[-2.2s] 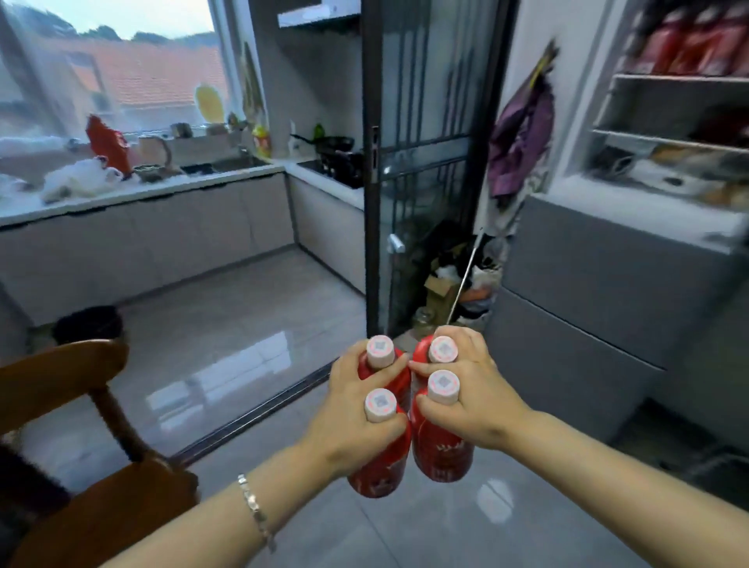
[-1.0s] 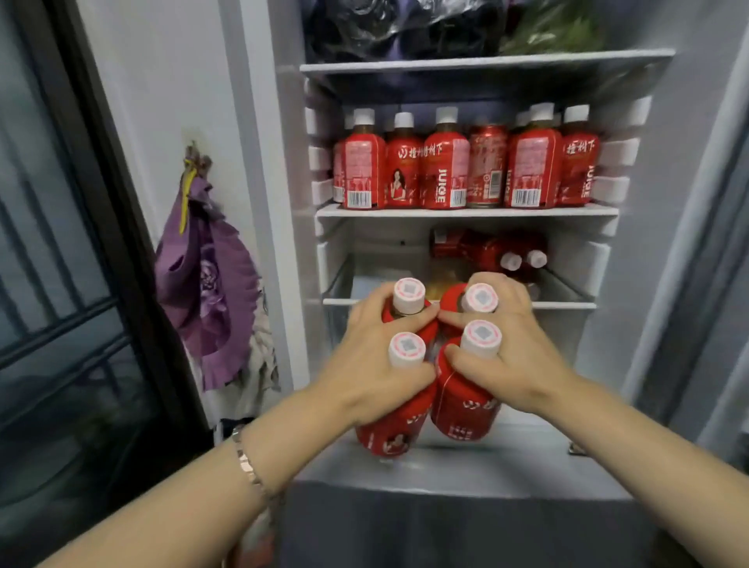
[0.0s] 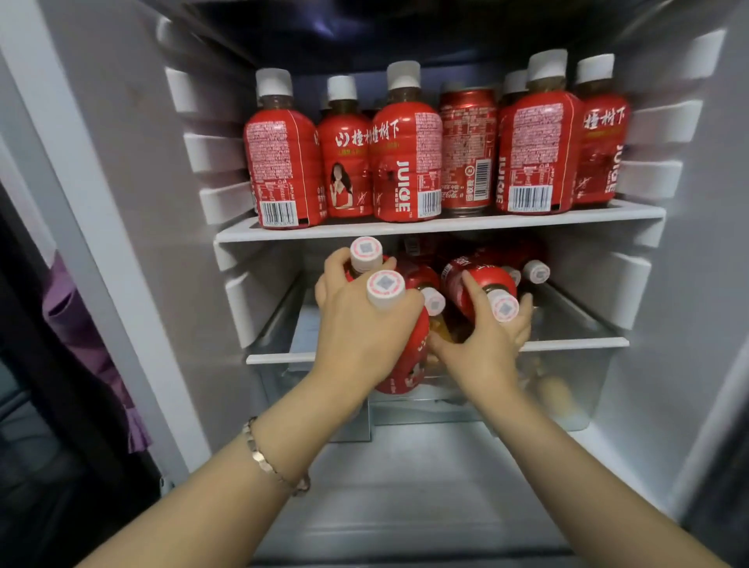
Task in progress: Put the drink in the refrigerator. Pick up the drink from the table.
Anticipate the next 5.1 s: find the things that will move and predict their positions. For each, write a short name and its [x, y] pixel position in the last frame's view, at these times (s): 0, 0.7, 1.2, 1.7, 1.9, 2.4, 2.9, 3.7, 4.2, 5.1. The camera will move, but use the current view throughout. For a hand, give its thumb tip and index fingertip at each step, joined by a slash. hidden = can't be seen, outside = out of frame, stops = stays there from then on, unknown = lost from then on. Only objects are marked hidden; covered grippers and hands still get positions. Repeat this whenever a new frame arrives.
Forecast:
red juice bottle with white cap: [400, 345] [397, 330] [401, 321] [419, 297] [408, 289] [392, 268] [409, 278] hidden hidden hidden
red juice bottle with white cap: [367, 272] [352, 279] [353, 301] [348, 286] [331, 281] [313, 267] [327, 281] hidden hidden hidden
red juice bottle with white cap: [480, 289] [504, 296] [504, 296] [504, 296] [504, 296] [504, 296] [504, 296] hidden hidden hidden
left hand: [420, 295]/[429, 270] [410, 308]/[375, 253] [361, 320]/[340, 312] [382, 318]/[379, 308] [387, 295]/[375, 271] [361, 287]/[354, 248] [288, 376]/[288, 393] unknown
right hand: [427, 323]/[457, 271] [377, 366]/[365, 283] [374, 352]/[367, 320] [439, 305]/[452, 273] [428, 310]/[434, 256] [400, 300]/[425, 252] [301, 378]/[310, 370] unknown

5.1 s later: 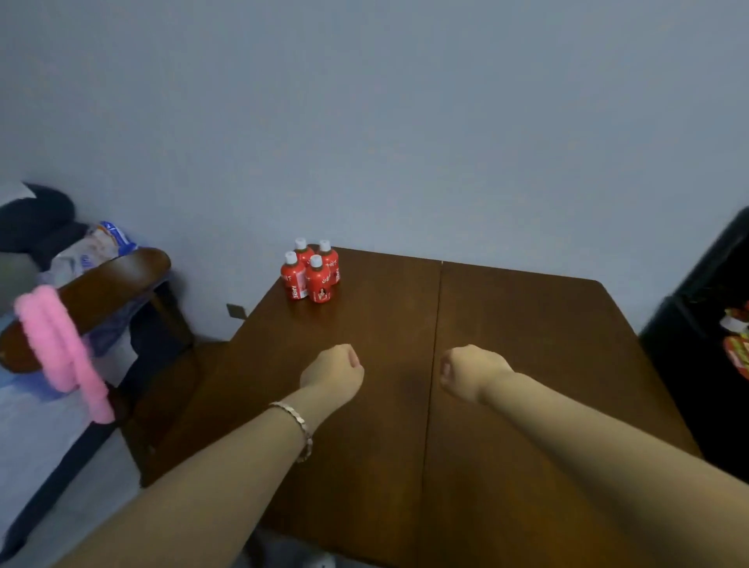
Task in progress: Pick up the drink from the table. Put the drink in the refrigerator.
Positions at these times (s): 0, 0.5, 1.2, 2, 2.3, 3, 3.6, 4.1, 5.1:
red juice bottle with white cap: [294, 278] [292, 267] [298, 281] [296, 281] [296, 286] [383, 344] hidden hidden hidden
red juice bottle with white cap: [304, 255] [304, 255] [303, 252] [300, 254] [301, 259] [412, 303] hidden hidden hidden
red juice bottle with white cap: [318, 282] [318, 282] [320, 284] [317, 289] [316, 297] [415, 367] hidden hidden hidden
red juice bottle with white cap: [329, 263] [329, 263] [325, 258] [320, 263] [320, 269] [439, 319] hidden hidden hidden
left hand: [356, 360]/[358, 360] [300, 270]/[290, 255] [307, 270]/[313, 257] [305, 266]/[312, 245] [305, 273]/[312, 249] [403, 328]/[438, 304] unknown
right hand: [443, 367]/[446, 371] [327, 289]/[338, 279] [307, 262]/[315, 254] [305, 268]/[306, 261] [303, 273]/[304, 271] [408, 322]/[409, 313] unknown

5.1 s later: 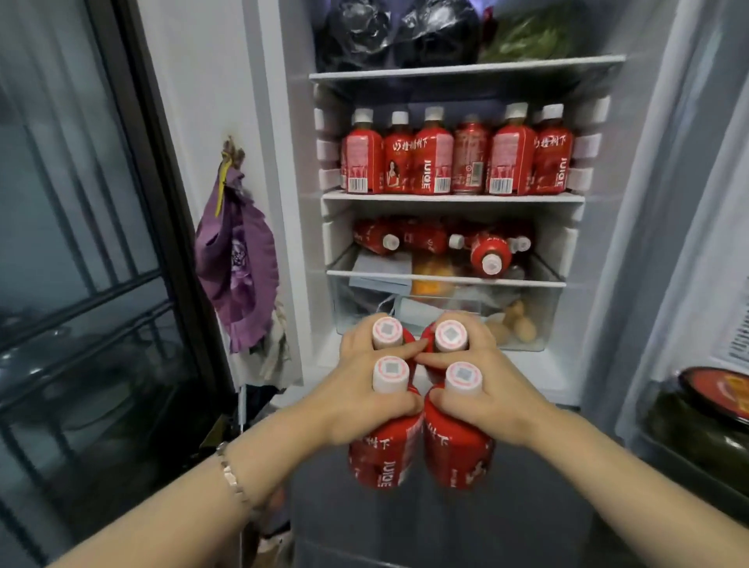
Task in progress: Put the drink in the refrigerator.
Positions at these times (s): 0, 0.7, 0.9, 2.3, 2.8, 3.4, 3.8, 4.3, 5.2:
red juice bottle with white cap: [426, 238] [426, 238] [426, 238] [426, 238] [426, 238] [426, 238] [426, 238] [426, 238] [402, 231]
red juice bottle with white cap: [384, 439] [386, 258] [395, 255] [412, 273] [404, 294] [418, 325] stops
red juice bottle with white cap: [392, 349] [377, 219] [386, 214] [405, 225] [393, 250] [378, 319] stops
red juice bottle with white cap: [458, 440] [443, 239] [451, 242] [489, 258] [488, 249] stops
red juice bottle with white cap: [442, 350] [476, 208] [490, 214] [530, 245] stops
left hand: [424, 399]/[435, 325] [397, 230]/[379, 203] [407, 229]/[395, 203] [431, 240]/[429, 216] [416, 271]/[418, 246] [396, 273]/[400, 287] [390, 279]/[394, 283] [392, 248]/[402, 224] [364, 209]/[357, 208]
right hand: [428, 395]/[403, 369] [461, 214]/[489, 203] [470, 222]/[475, 198] [510, 251]/[558, 251] [388, 322]/[398, 259] [399, 335]/[419, 296] [407, 277]/[426, 277] [403, 254]/[403, 254] [407, 227]/[419, 223]

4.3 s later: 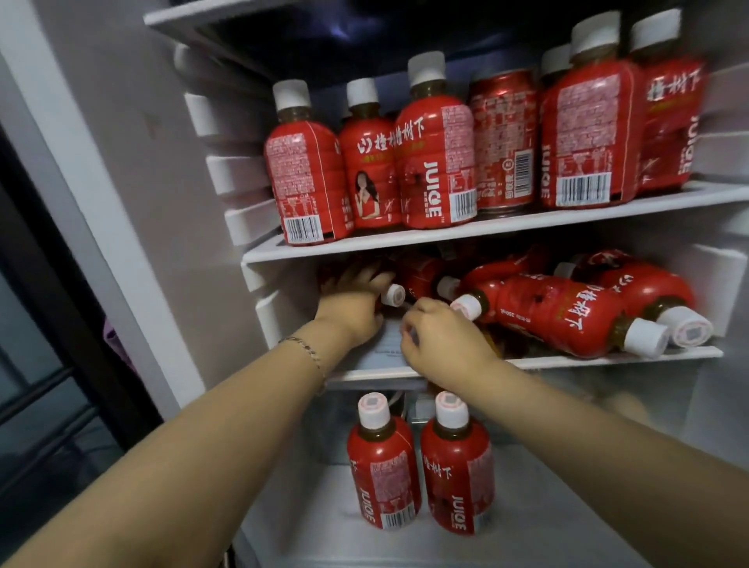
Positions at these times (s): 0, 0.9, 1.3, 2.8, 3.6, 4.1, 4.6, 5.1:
red juice bottle with white cap: [421, 276] [395, 286] [391, 320] [402, 330] [348, 370] [304, 368] [308, 355] [311, 357]
red juice bottle with white cap: [357, 281] [327, 320] [332, 322] hidden [253, 476] [229, 478] [240, 457] [238, 458]
red juice bottle with white cap: hidden hidden hidden [367, 277] [367, 277] [376, 271] [381, 271] [343, 304]
left hand: [383, 310]/[391, 268] [319, 272]/[308, 269] [334, 268]/[330, 260] [363, 361]/[336, 342] [319, 352]/[279, 345] [295, 321]/[243, 338] [295, 306]/[245, 325] [296, 310]/[250, 324]
right hand: [403, 328]/[402, 323] [403, 284]/[422, 271] [367, 270]/[382, 264] [364, 295]/[366, 293] [341, 328]/[340, 311] [344, 296]/[335, 267] [338, 279]/[339, 252] [316, 263]/[338, 251]

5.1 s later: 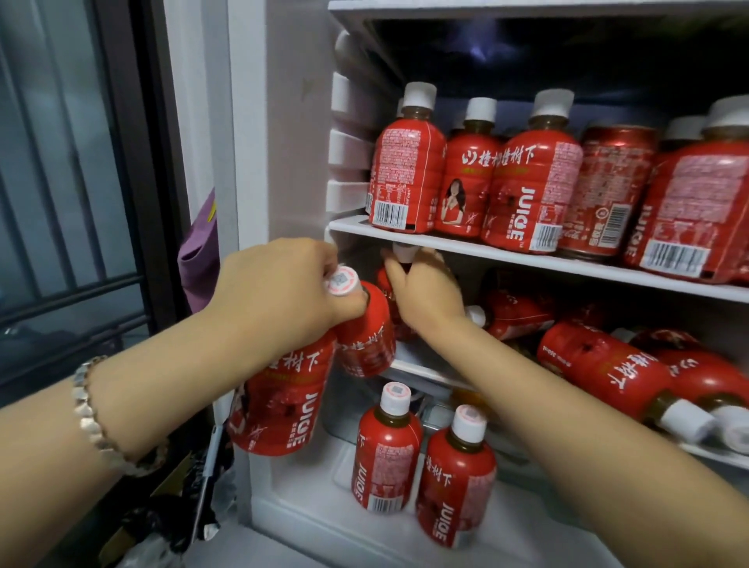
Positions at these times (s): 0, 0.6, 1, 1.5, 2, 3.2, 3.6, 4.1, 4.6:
red juice bottle with white cap: [363, 328] [362, 331] [364, 328] [400, 316] [379, 301] [403, 269] [403, 269] hidden hidden
red juice bottle with white cap: [281, 386] [274, 394] [281, 387] [343, 311] [326, 328] [371, 296] [388, 289] [416, 273] [410, 273]
red juice bottle with white cap: [401, 293] [393, 281] [397, 262] hidden hidden hidden hidden hidden hidden
red juice bottle with white cap: [515, 313] [515, 313] [515, 313] [515, 313] [515, 313] [515, 313] [515, 313] [514, 310] [470, 314]
left hand: [364, 282]/[321, 281] [366, 284]/[327, 280] [370, 278]/[332, 276] [373, 214]/[365, 201] [341, 222]/[342, 209] [393, 286]/[363, 240] [396, 303]/[367, 251] [402, 288]/[373, 239] [393, 325]/[393, 273]
right hand: [385, 250]/[406, 247] [367, 289]/[396, 299] [379, 353]/[360, 289] [367, 324]/[398, 285] [353, 300]/[384, 280] [329, 327]/[358, 282] [356, 338]/[388, 313] [476, 317]/[471, 295] [441, 299]/[462, 268]

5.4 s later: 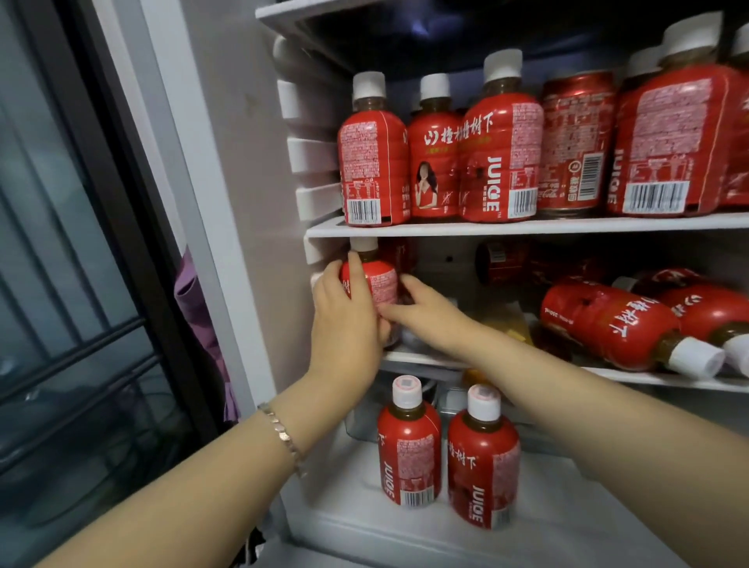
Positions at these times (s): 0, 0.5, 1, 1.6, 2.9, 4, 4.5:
red juice bottle with white cap: [509, 262] [509, 262] [509, 262] [533, 268] [442, 307] [453, 287] [438, 262]
left hand: [380, 316]/[348, 246] [397, 304]/[339, 250] [386, 308]/[335, 272] [380, 320]/[330, 281] stops
right hand: [373, 309]/[371, 280] [390, 318]/[395, 283] [442, 284]/[437, 258] [476, 274]/[475, 241] [405, 268]/[415, 279] [420, 291]/[482, 257] [432, 299]/[426, 294]

